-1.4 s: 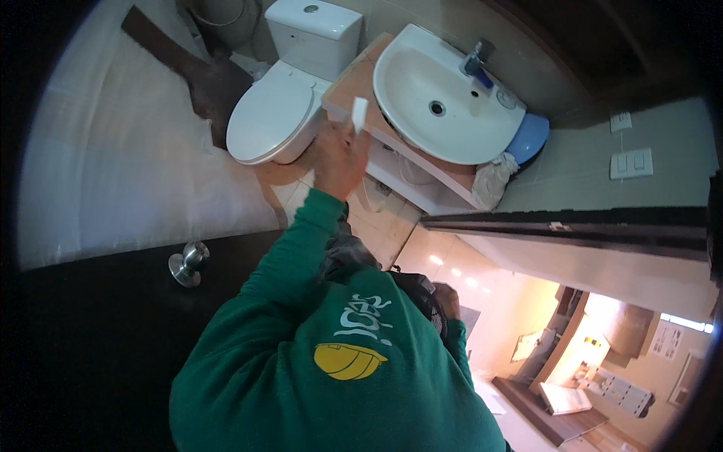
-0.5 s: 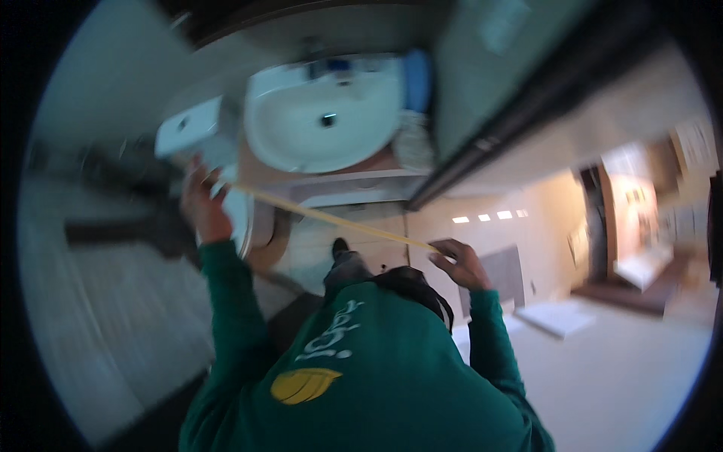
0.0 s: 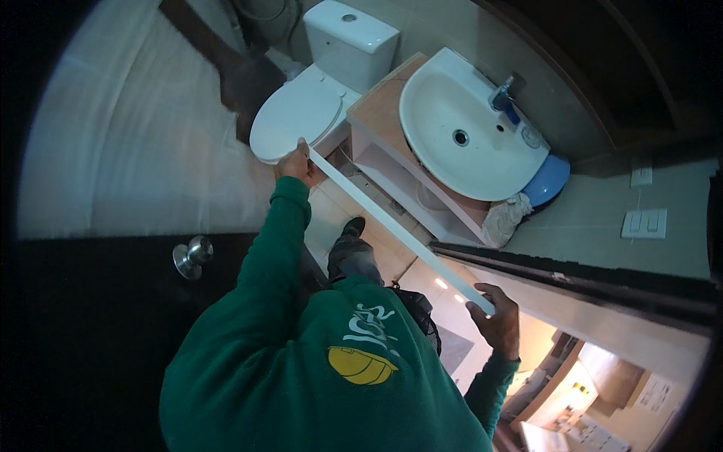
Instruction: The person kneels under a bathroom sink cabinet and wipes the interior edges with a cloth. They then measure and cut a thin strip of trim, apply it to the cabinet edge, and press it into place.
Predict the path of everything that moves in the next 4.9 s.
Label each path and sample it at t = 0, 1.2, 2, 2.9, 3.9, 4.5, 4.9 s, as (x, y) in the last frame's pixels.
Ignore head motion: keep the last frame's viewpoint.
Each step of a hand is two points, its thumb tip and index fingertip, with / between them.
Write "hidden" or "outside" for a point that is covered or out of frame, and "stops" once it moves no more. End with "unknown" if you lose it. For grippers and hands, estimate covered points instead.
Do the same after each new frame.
long white edge banding strip: (395, 228) (364, 126) (357, 105) (369, 111) (344, 146) (460, 210) (503, 359)
left hand: (306, 138)/(309, 147) (344, 172)/(344, 172) (355, 160)/(356, 159) (357, 160)/(360, 158) (315, 177)/(304, 170) (431, 207)/(437, 199) (485, 334)/(488, 331)
right hand: (471, 305)/(479, 287) (363, 110)/(358, 99) (354, 102)/(350, 93) (358, 104)/(354, 96) (358, 136)/(356, 130) (467, 198)/(473, 198) (510, 339)/(515, 336)

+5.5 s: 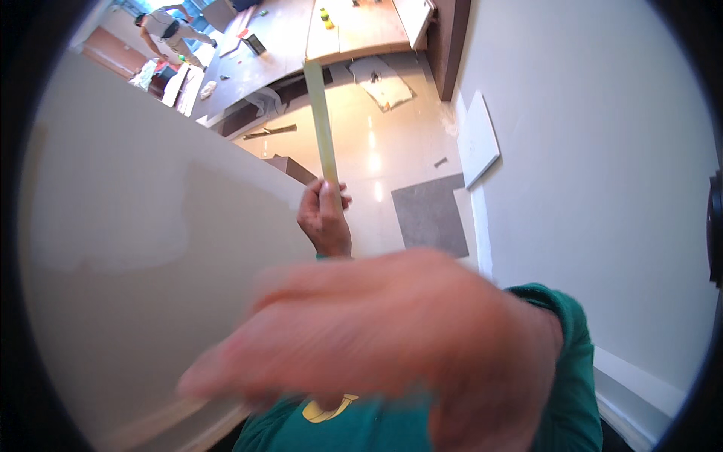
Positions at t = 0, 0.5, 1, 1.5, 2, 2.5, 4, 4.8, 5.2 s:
long white edge banding strip: (331, 181) (314, 52) (207, 68) (159, 110) (131, 123) (107, 154) (168, 41) (229, 37) (236, 34)
left hand: (327, 182)/(336, 182) (312, 54)/(316, 55) (198, 65)/(201, 67) (141, 116)/(143, 117) (101, 135)/(101, 136) (87, 160)/(84, 168) (165, 41)/(166, 41) (229, 36)/(230, 37) (236, 37)/(238, 38)
right hand: (358, 435)/(255, 356) (392, 52)/(406, 24) (473, 164)/(475, 165) (349, 21)/(351, 24) (293, 74)/(299, 73) (188, 94)/(193, 95) (203, 95)/(206, 98) (245, 87)/(243, 93) (220, 69)/(220, 71)

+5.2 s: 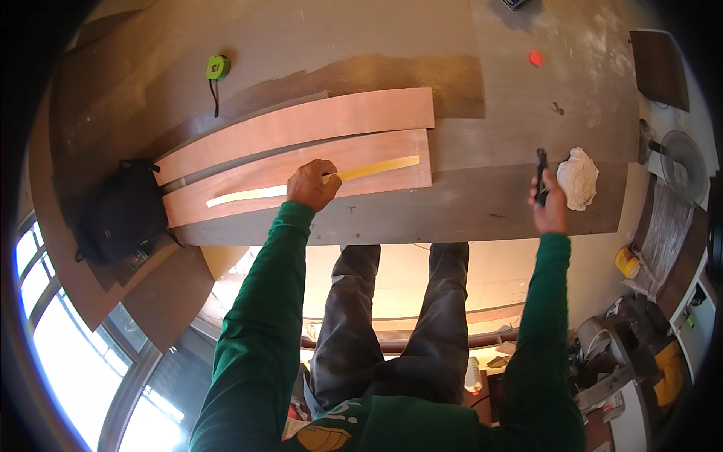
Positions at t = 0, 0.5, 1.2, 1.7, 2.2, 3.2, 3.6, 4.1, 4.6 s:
long white edge banding strip: (314, 182) (304, 170) (300, 173) stops
black utility knife: (541, 177) (430, 187) (351, 212) (346, 185) (346, 183) (349, 184) (349, 183) (353, 189) (350, 194)
left hand: (335, 178)/(332, 174) (340, 167)/(339, 160) (341, 167)/(338, 161) (342, 168)/(339, 162) (342, 168)/(339, 162) (341, 172)/(340, 168) stops
right hand: (546, 170)/(541, 175) (445, 195)/(428, 201) (353, 220)/(359, 213) (349, 193)/(356, 190) (348, 195)/(356, 186) (349, 199)/(357, 187) (348, 199)/(356, 187) (351, 207)/(362, 193) (349, 200)/(355, 199)

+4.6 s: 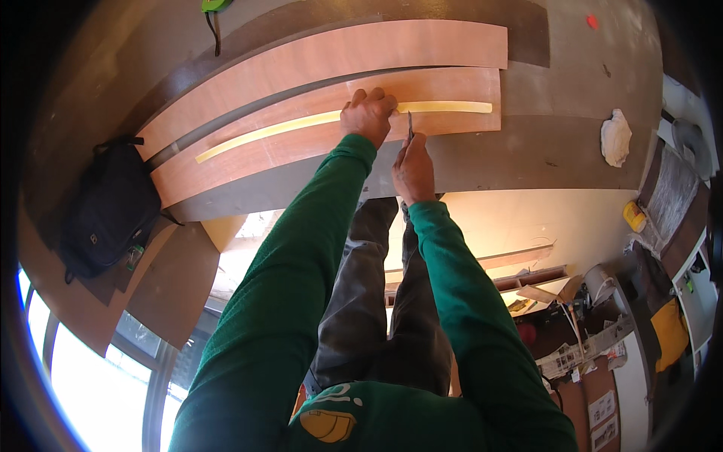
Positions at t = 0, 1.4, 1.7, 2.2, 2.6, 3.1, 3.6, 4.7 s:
long white edge banding strip: (338, 116) (339, 113) (338, 114) (299, 124) (275, 123) (258, 143) hidden hidden
black utility knife: (410, 134) (407, 120) (404, 123) (481, 174) (465, 145) (559, 94) (563, 74) (563, 74)
short edge banding offcut: hidden hidden hidden (458, 144) (464, 129) (557, 26) stops
left hand: (389, 107)/(392, 106) (390, 107)/(392, 105) (387, 106)/(392, 104) (384, 111)/(387, 102) (363, 117)/(363, 103) (352, 126)/(356, 107) (343, 128)/(364, 109) unknown
right hand: (404, 141)/(411, 140) (403, 139)/(411, 132) (402, 140)/(409, 135) (459, 163)/(472, 168) (443, 141)/(459, 147) (542, 88)/(542, 104) (508, 139)/(515, 143) (568, 255)/(558, 255)

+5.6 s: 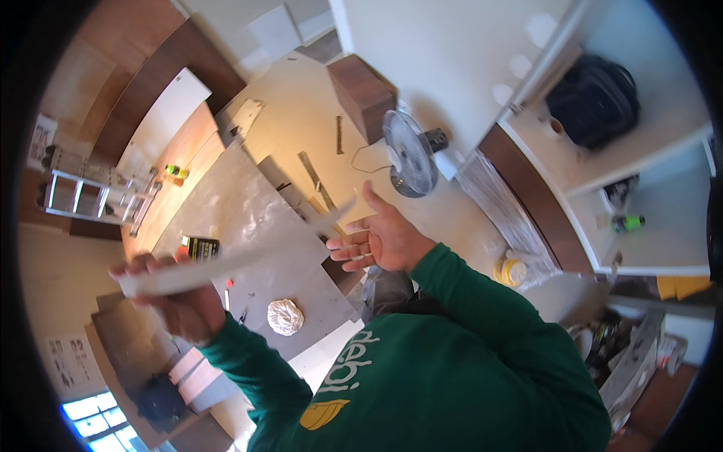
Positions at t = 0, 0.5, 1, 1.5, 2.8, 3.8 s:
long white edge banding strip: (243, 258) (269, 108) (243, 36) outside outside outside
left hand: (137, 315)/(115, 271) (188, 253)/(188, 253) (224, 35)/(217, 30) outside outside outside
right hand: (364, 192)/(343, 229) (259, 93)/(274, 96) (237, 41)/(245, 31) (259, 7)/outside outside outside/(403, 4)

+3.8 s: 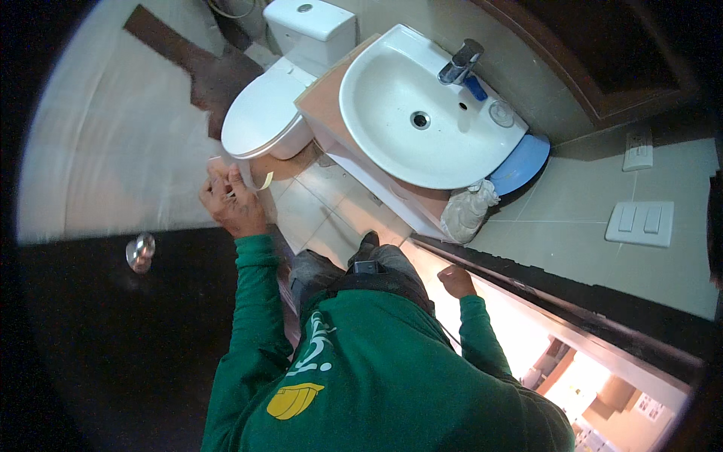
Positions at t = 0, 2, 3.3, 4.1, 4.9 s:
long white edge banding strip: (232, 184) (294, 137) (321, 128) (329, 125) (332, 124)
left hand: (235, 168)/(218, 163) (300, 134)/(290, 121) (318, 126)/(308, 116) (322, 121)/(313, 111) (323, 120)/(314, 110)
right hand: (437, 276)/(443, 277) (567, 288)/(578, 301) (319, 152)/(326, 146) (331, 146)/(337, 140) (338, 143)/(342, 134)

